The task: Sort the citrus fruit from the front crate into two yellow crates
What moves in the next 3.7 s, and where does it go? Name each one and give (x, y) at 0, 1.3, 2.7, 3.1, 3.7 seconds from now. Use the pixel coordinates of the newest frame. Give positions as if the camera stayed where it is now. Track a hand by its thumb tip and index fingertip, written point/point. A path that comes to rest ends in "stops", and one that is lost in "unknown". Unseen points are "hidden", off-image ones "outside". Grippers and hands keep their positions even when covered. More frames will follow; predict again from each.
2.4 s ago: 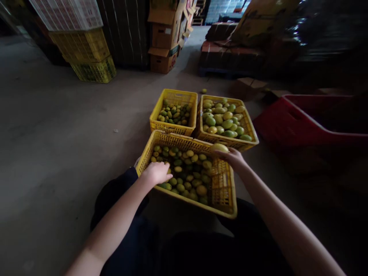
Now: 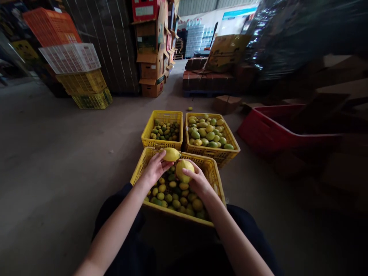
large yellow-green citrus fruit: (185, 169) (186, 170) (183, 169) (182, 173) (181, 176)
small yellow lemon: (171, 155) (162, 168) (167, 166) (167, 168) (166, 171)
left hand: (168, 150)/(169, 151) (161, 151)/(168, 158) (162, 153)/(167, 159) unknown
right hand: (181, 168)/(181, 161) (189, 173)/(186, 162) (184, 165)/(185, 165) (177, 175)/(183, 167) (177, 180)/(184, 169)

